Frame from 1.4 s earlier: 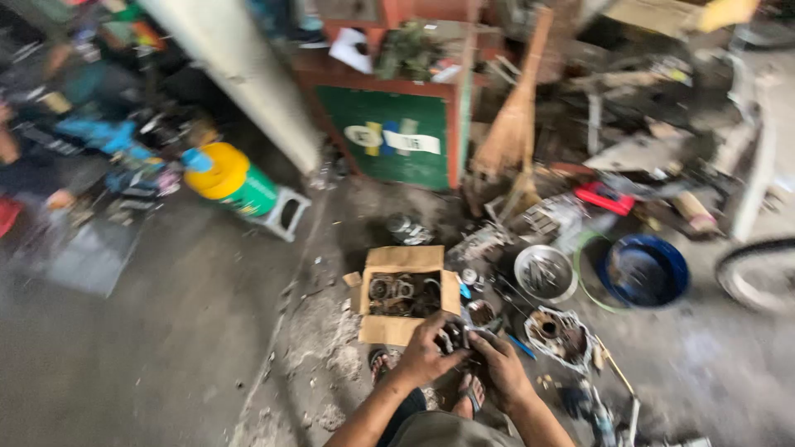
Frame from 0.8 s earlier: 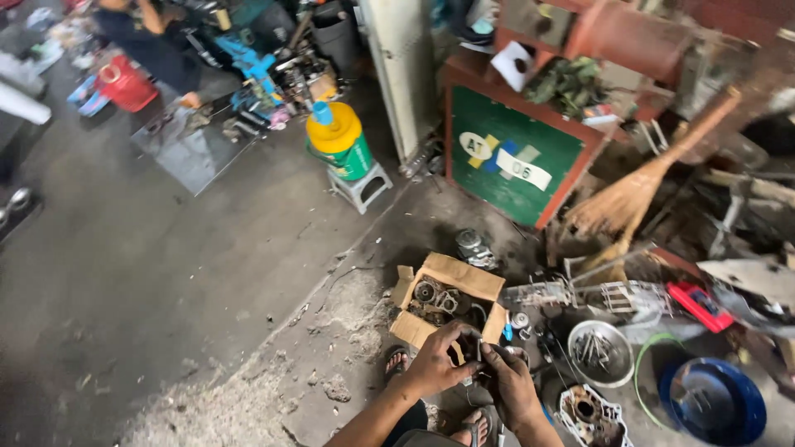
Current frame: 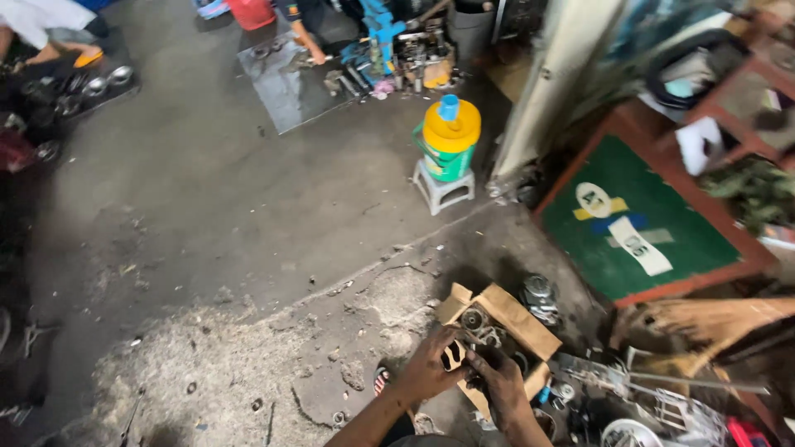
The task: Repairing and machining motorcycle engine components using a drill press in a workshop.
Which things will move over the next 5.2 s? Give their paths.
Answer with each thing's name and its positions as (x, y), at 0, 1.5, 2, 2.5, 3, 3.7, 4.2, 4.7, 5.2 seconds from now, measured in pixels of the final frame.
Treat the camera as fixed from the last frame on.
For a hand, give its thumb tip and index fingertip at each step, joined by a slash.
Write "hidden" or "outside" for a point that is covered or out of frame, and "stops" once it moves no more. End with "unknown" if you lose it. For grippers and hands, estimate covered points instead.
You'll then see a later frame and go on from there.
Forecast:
small dark metal engine part: (457, 356) (92, 83) (45, 4) outside outside outside outside outside outside
steel piston pin: hidden (97, 77) (51, 0) outside outside outside outside hidden hidden
left hand: (462, 375)/(455, 333) (96, 77)/(87, 69) (48, 1)/outside outside outside outside outside outside outside
right hand: (472, 354)/(466, 352) (100, 77)/(108, 87) (56, 3)/(55, 9) outside outside outside outside outside outside

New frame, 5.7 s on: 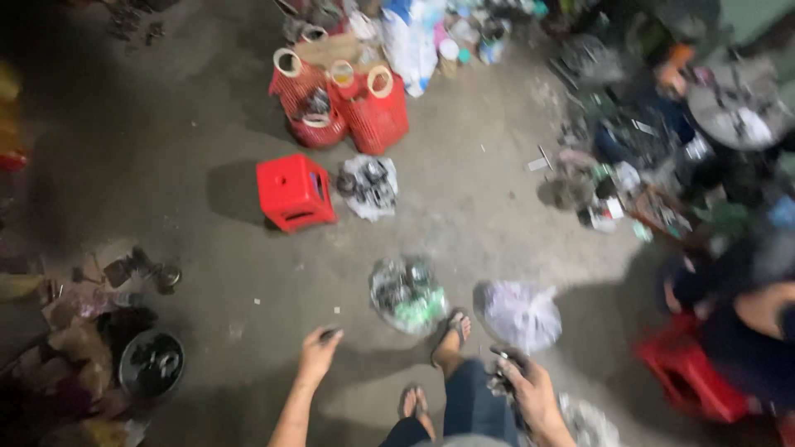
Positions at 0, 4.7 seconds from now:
right hand: (502, 363)/(492, 351) outside

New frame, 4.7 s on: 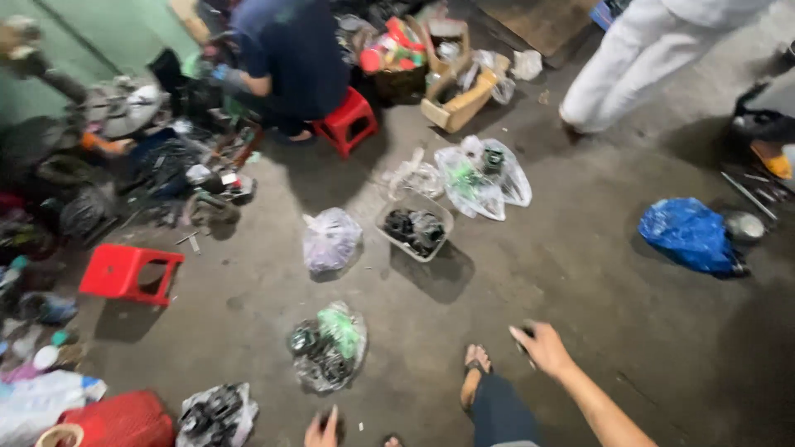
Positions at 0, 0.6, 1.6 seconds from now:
right hand: (514, 332)/(523, 348) (596, 157)/(585, 148) outside

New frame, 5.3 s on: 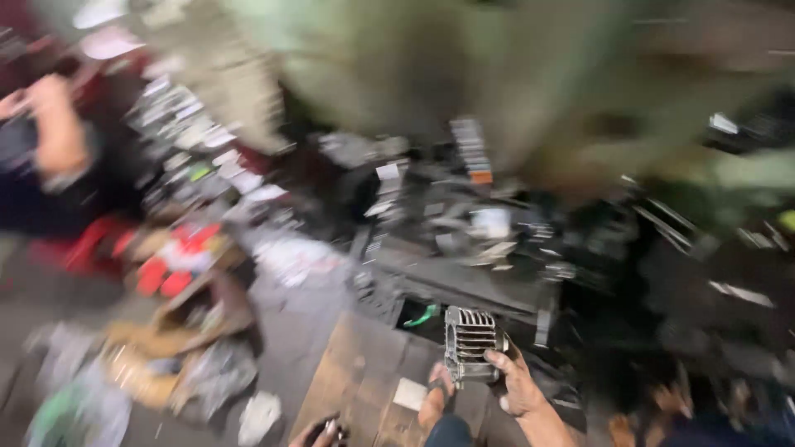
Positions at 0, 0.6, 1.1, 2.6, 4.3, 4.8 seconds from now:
finned engine cylinder block: (473, 344) outside outside outside hidden hidden
left hand: (332, 428)/(337, 418) outside outside outside outside outside
right hand: (489, 356)/(483, 331) outside/(72, 435) outside outside unknown

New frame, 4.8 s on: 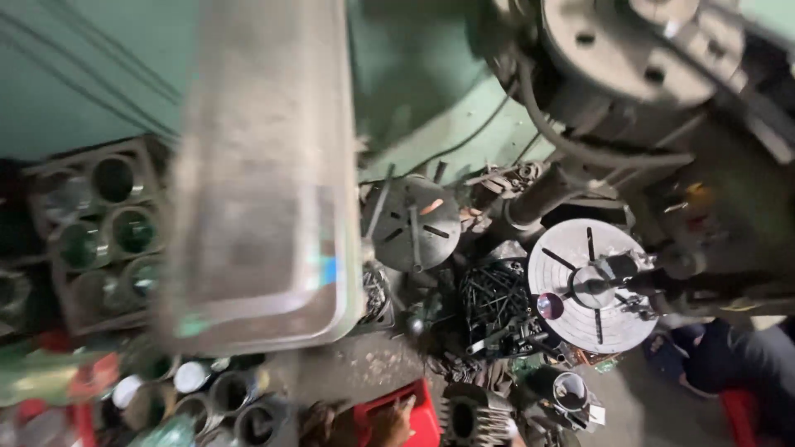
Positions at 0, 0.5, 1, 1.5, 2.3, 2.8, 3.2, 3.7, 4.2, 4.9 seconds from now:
finned engine cylinder block: hidden hidden (400, 365) (375, 391) (353, 374) (352, 367) (362, 370) (366, 375) (367, 402) (367, 402)
silver piston: hidden hidden hidden hidden hidden (370, 351) (401, 332) (393, 329) (366, 334) (350, 390)
red plastic stool: (397, 418) (398, 424) (398, 429) (399, 435) (399, 435) (399, 435) (399, 435) hidden hidden hidden

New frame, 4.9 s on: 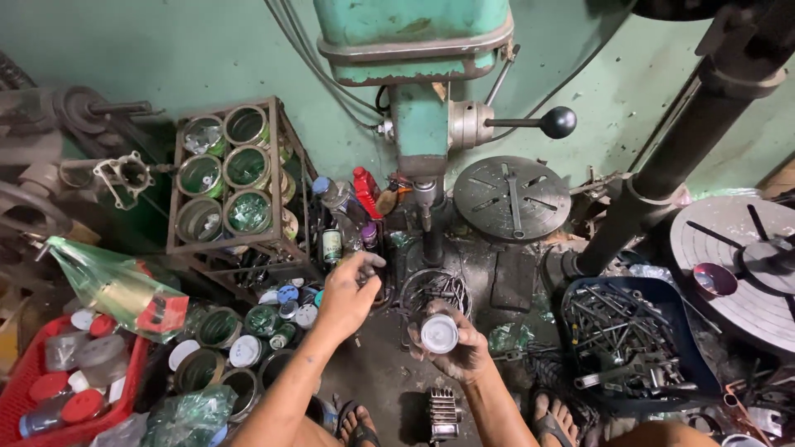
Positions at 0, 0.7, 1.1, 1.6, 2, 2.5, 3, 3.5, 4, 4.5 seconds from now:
steel piston pin: hidden hidden hidden (389, 282) (401, 283) (427, 288) (431, 293) (429, 290) (422, 283) (424, 285)
silver piston: (439, 333) (441, 335) (439, 326) (443, 318) (449, 313) (457, 299) (448, 294) (450, 288) stops
left hand: (373, 282)/(381, 266) (384, 282)/(389, 265) (382, 282)/(387, 264) (402, 291)/(396, 277) (410, 295)/(409, 285) (423, 297)/(425, 285) (427, 300)/(426, 288) (427, 300)/(425, 287) (417, 292)/(420, 279) (422, 291)/(421, 281)
right hand: (458, 336)/(432, 311) (459, 315)/(425, 323) (461, 332)/(436, 305) (451, 347)/(456, 299) (454, 339)/(466, 301) (470, 317)/(455, 288) (463, 310)/(444, 294) (456, 311)/(452, 275) (446, 311)/(465, 271) (448, 303)/(456, 268)

